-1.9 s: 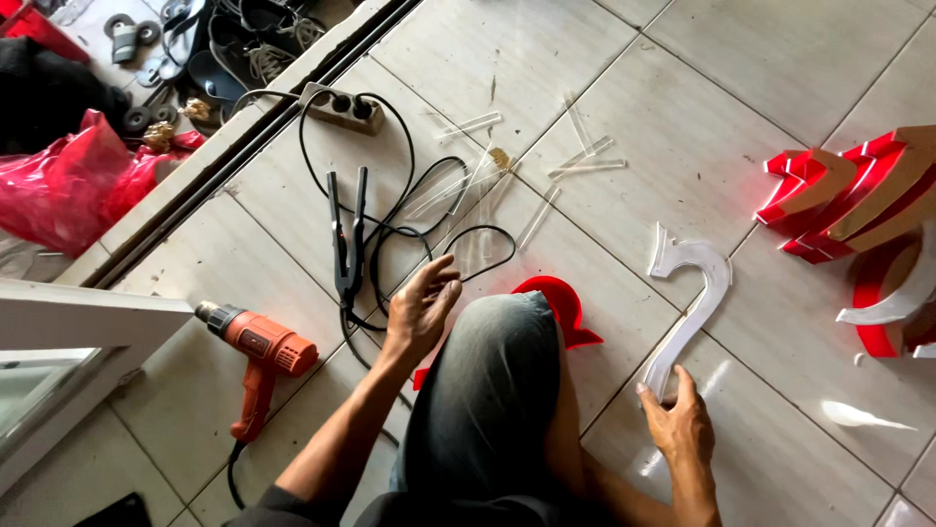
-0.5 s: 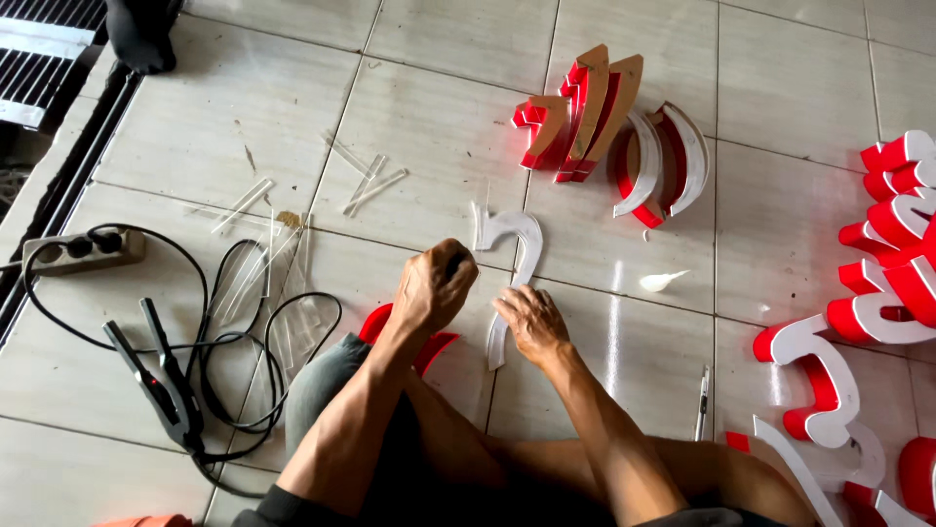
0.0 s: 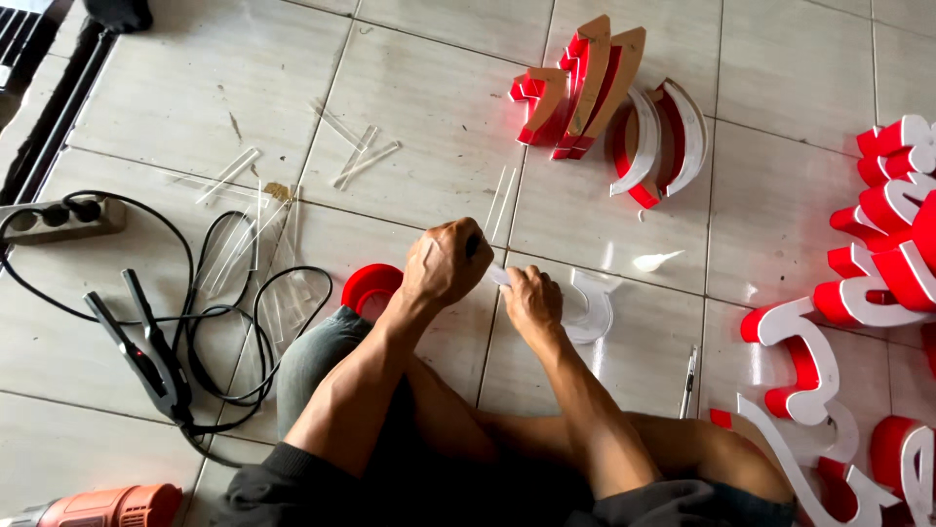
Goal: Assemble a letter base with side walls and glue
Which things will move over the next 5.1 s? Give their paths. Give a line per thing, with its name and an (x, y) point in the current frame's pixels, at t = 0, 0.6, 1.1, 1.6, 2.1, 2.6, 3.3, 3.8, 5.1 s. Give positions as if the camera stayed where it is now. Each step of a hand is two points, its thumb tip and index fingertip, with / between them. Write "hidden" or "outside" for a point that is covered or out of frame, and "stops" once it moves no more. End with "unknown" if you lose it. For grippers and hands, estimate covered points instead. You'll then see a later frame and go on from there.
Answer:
white curved letter base: (563, 319) (540, 293) (538, 283) stops
clear acrylic strip: (502, 205) (494, 206) (552, 269) (547, 275) (543, 291) (543, 296) (547, 300) stops
left hand: (476, 246)/(475, 248) (484, 252)/(482, 250) (545, 285)/(546, 280) (528, 297)/(526, 290) (527, 288)/(524, 278) (537, 285)/(531, 276) stops
right hand: (501, 291)/(506, 274) (542, 339)/(561, 304) (576, 281)/(568, 274) (557, 300)/(558, 297) (545, 305)/(546, 299) (541, 309)/(543, 300) (541, 323)/(545, 303) (538, 319)/(544, 305) (544, 335)/(543, 306)

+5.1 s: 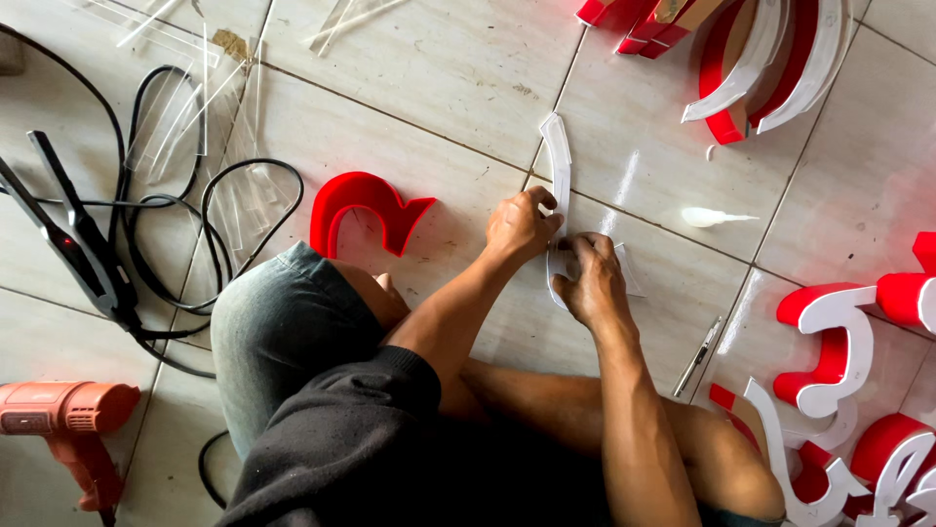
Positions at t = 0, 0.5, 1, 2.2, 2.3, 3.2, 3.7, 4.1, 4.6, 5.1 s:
clear acrylic strip: (563, 234) (567, 221) outside (318, 106) stops
clear acrylic strip: hidden hidden hidden hidden hidden hidden hidden (195, 147) (134, 138) (353, 166)
left hand: (556, 219)/(553, 208) (559, 212)/(551, 198) (503, 26)/outside (171, 267)/(157, 233) (193, 247)/(168, 238) (162, 132)/(167, 133) (112, 128)/(118, 104) (191, 154)/(183, 146) (141, 159)/(137, 129) (343, 135)/(355, 124)
right hand: (554, 282)/(560, 247) (558, 273)/(565, 236) (484, 305)/(482, 261) (488, 329)/(466, 271) (487, 327)/(469, 269) (489, 331)/(467, 269) (489, 330)/(469, 270) (490, 330)/(470, 269) (485, 332)/(467, 268) (479, 314)/(474, 263)

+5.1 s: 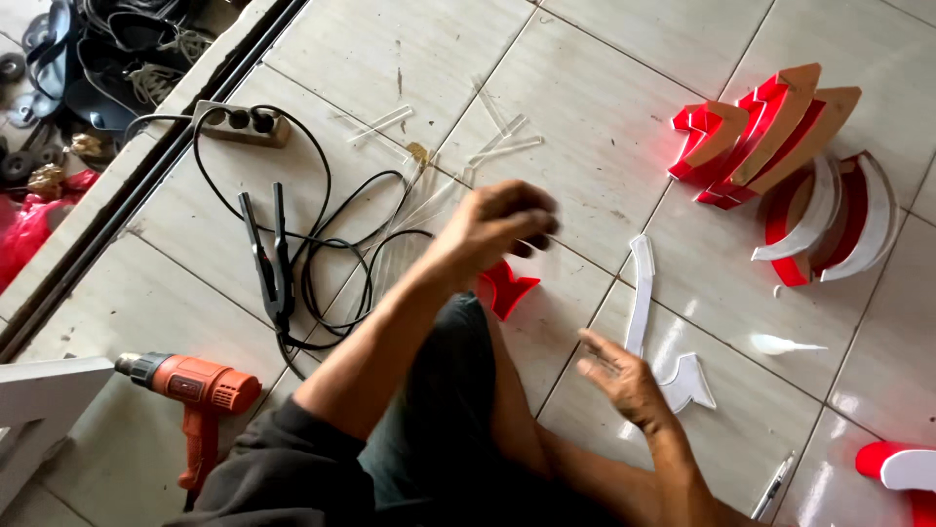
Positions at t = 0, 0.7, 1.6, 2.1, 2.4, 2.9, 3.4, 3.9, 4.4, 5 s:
clear acrylic strip: (499, 248) (706, 315) (652, 330) stops
left hand: (544, 218)/(549, 213) (641, 288)/(646, 271) (647, 320)/(641, 311) stops
right hand: (573, 385)/(572, 343) (696, 340)/(702, 330) (642, 341)/(648, 331) (641, 345)/(648, 346) (640, 346)/(649, 349) (653, 350)/(646, 346) stops

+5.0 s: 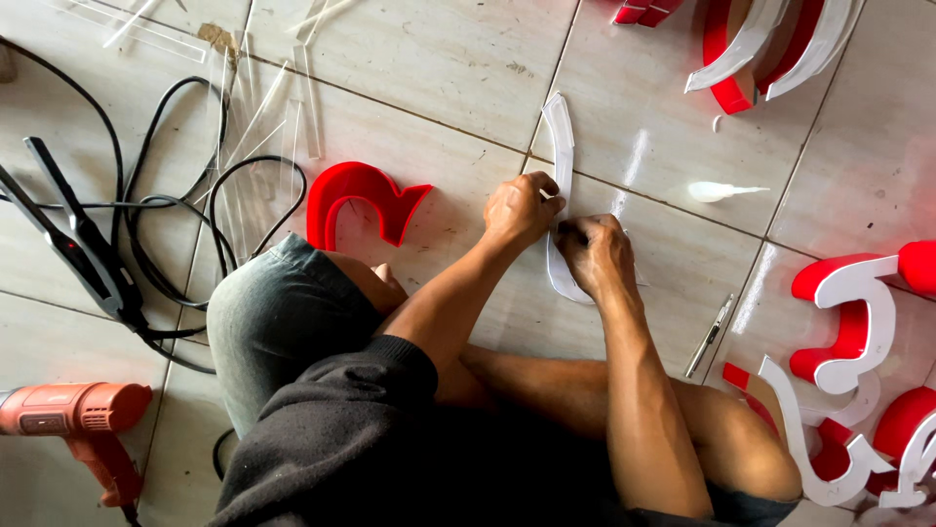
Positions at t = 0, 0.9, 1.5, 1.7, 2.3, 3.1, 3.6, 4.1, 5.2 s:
clear acrylic strip: (565, 218) (564, 218) (582, 267) (576, 267) (573, 258) (562, 221) stops
right hand: (560, 237)/(558, 226) (559, 235)/(559, 226) (606, 228)/(602, 218) (592, 232)/(590, 221) (587, 231)/(583, 220) (558, 231)/(561, 224) stops

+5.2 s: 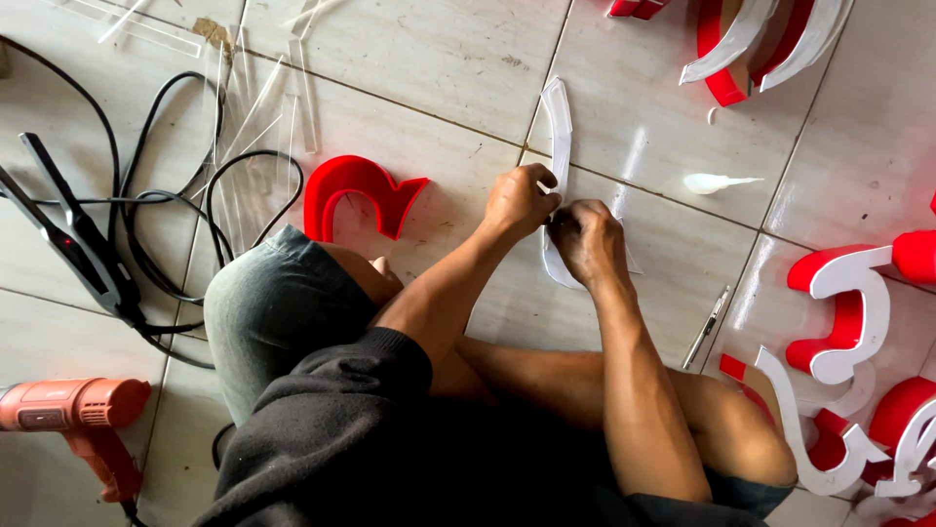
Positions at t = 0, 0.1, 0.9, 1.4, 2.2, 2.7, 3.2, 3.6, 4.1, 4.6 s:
left hand: (556, 199)/(554, 186) (559, 204)/(557, 189) (558, 210)/(554, 191) (557, 202)/(555, 183) (549, 203)/(550, 184) (546, 203)/(548, 186) (546, 203)/(546, 185) (548, 205)/(546, 183) (551, 202)/(555, 148) (552, 203)/(558, 150)

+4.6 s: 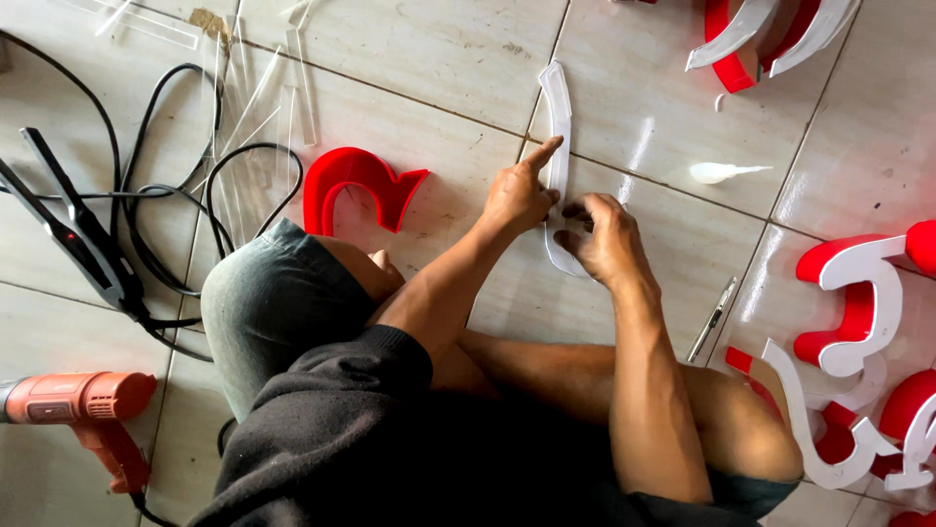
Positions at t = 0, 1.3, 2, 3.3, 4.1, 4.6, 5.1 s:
small white glue bottle: (711, 173) (711, 173) (711, 173) (616, 199) (616, 206) (618, 216) (613, 231)
clear acrylic strip: (560, 208) (565, 208) (568, 209) (577, 197) stops
right hand: (563, 236)/(567, 209) (555, 242)/(570, 199) (648, 211)/(658, 199) (612, 218)/(606, 193) (612, 217)/(603, 199) (610, 224)/(602, 213) (614, 240)/(604, 236)

